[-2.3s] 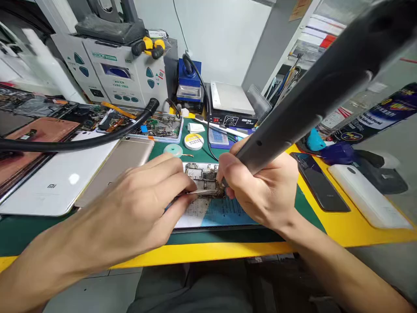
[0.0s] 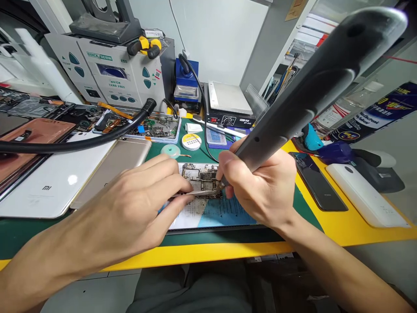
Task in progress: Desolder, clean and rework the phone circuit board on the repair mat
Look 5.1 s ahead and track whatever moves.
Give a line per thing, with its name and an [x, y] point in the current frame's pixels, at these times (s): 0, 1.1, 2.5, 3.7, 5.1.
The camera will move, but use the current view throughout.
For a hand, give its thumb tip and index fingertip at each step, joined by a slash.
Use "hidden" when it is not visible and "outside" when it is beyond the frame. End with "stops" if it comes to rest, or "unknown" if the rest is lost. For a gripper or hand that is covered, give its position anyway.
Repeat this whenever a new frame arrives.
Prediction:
gray rotary grinding pen: [309, 97] [305, 109] [305, 112] stops
metal tweezers: [192, 194] [184, 170] [186, 178] [188, 188] [189, 180]
left hand: [186, 191]/[190, 198] [178, 169]/[184, 179] [170, 180]/[179, 176] [162, 194]/[179, 185] [173, 180]/[185, 179]
right hand: [212, 157]/[226, 178] [231, 124]/[244, 163] [235, 128]/[245, 161] [236, 122]/[245, 159] [240, 122]/[247, 159]

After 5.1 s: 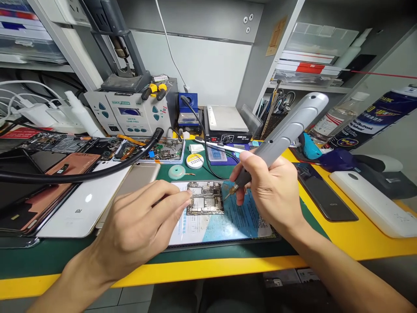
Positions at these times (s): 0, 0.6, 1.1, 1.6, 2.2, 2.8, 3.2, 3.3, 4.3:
gray rotary grinding pen: [281, 137] [279, 140] [272, 136] [272, 134] [279, 135] [280, 127] [278, 128] stops
metal tweezers: [193, 197] [199, 205] [174, 209] [171, 212] [172, 213] [173, 215] stops
left hand: [179, 198]/[189, 197] [182, 208]/[203, 206] [179, 213]/[200, 209] [176, 215]/[199, 208] [175, 217]/[199, 210] [173, 217]/[202, 206] [172, 219]/[200, 208] [171, 219]/[199, 208] [170, 222]/[202, 213]
right hand: [230, 148]/[240, 177] [223, 156]/[239, 184] [221, 161]/[239, 191] [217, 173]/[231, 191] [213, 174]/[228, 194] [213, 177]/[235, 194] [213, 175]/[229, 194] [213, 175]/[230, 194] [214, 178]/[237, 198]

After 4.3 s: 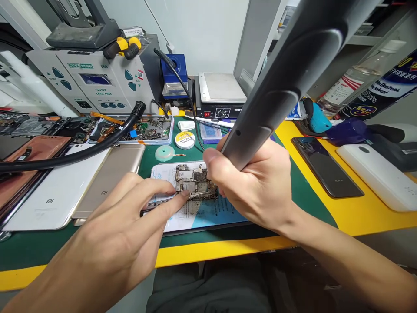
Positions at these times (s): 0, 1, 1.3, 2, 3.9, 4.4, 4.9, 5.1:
gray rotary grinding pen: [288, 76] [292, 72] [303, 73] [290, 76] [289, 77] [293, 80] [310, 65] [308, 64]
left hand: [155, 209]/[191, 198] [160, 208]/[192, 198] [157, 210]/[190, 199] [158, 204]/[189, 196] [151, 200]/[182, 207] [148, 211]/[186, 202] [139, 215]/[183, 203] [137, 216]/[182, 203]
right hand: [200, 156]/[229, 180] [202, 155]/[225, 179] [202, 155]/[221, 179] [203, 142]/[228, 169] [194, 159]/[215, 176] [196, 159]/[223, 176] [200, 161]/[218, 179] [200, 163]/[216, 180]

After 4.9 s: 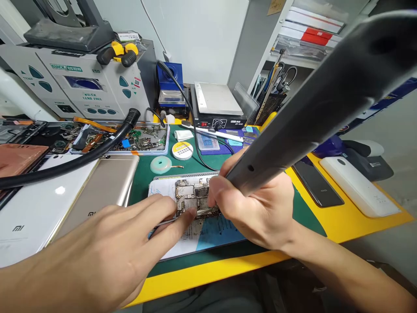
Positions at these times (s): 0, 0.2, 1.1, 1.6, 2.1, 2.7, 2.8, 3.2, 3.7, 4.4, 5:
gray rotary grinding pen: [319, 103] [318, 101] [300, 104] [309, 100] [308, 96] [311, 95] [317, 107] [307, 97] [312, 98] [319, 106] [313, 98]
left hand: [136, 238]/[184, 220] [133, 239]/[184, 220] [145, 235]/[179, 225] [147, 234]/[181, 226] [146, 236]/[191, 216] [151, 231]/[192, 218] [152, 230]/[192, 217] [156, 229]/[192, 220] [152, 226]/[190, 215] [153, 231]/[188, 217] [157, 230]/[189, 216]
right hand: [207, 181]/[227, 200] [208, 183]/[226, 201] [205, 182]/[220, 198] [204, 182]/[219, 199] [204, 185]/[226, 199] [202, 184]/[223, 198] [201, 184]/[220, 196] [204, 183]/[217, 201] [208, 180]/[217, 197] [208, 183]/[222, 195] [206, 183]/[220, 197]

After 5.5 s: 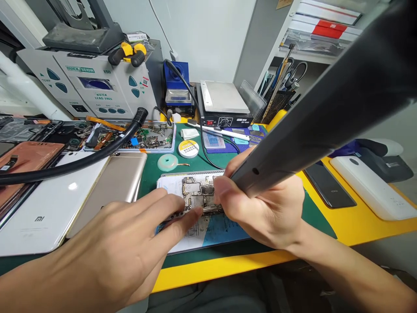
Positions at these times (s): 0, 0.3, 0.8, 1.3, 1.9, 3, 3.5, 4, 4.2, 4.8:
gray rotary grinding pen: [329, 109] [328, 115] [333, 106] [333, 104] [334, 104] [332, 96] [331, 96] [333, 95] [333, 99] [328, 99]
metal tweezers: [171, 220] [172, 220] [170, 220] [170, 219] [166, 216] stops
left hand: [162, 226]/[199, 213] [157, 229]/[197, 216] [161, 227]/[198, 214] [161, 228]/[198, 214] [167, 219]/[194, 212] [173, 215]/[197, 219] [172, 215]/[198, 218] [172, 217]/[195, 220] stops
right hand: [209, 180]/[237, 198] [213, 180]/[244, 205] [212, 180]/[232, 196] [214, 181]/[236, 198] [222, 169]/[247, 196] [219, 181]/[236, 196] [214, 183]/[235, 196] [214, 181]/[233, 197] stops

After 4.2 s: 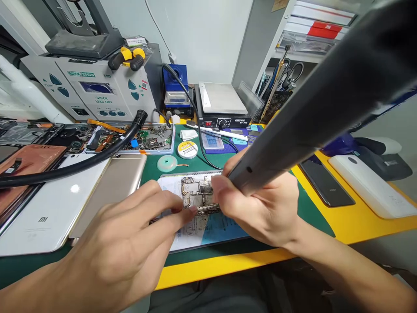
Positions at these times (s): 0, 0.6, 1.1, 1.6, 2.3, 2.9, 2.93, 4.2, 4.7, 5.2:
gray rotary grinding pen: [323, 100] [317, 100] [317, 98] [320, 100] [316, 104] [323, 104] [323, 104] [318, 99] [314, 97] [311, 108]
left hand: [171, 216]/[194, 217] [171, 216]/[193, 220] [169, 218]/[193, 220] [171, 218]/[193, 220] [171, 216]/[195, 214] [170, 216]/[186, 210] [170, 217]/[187, 211] [161, 224]/[187, 223] [162, 226]/[186, 223] [166, 225]/[191, 220]
right hand: [212, 179]/[229, 197] [213, 179]/[227, 197] [214, 178]/[228, 197] [211, 180]/[233, 197] [228, 152]/[242, 186] [229, 147]/[246, 180] [229, 147]/[246, 180] [211, 173]/[234, 195] [210, 182]/[234, 197] [210, 182]/[225, 198]

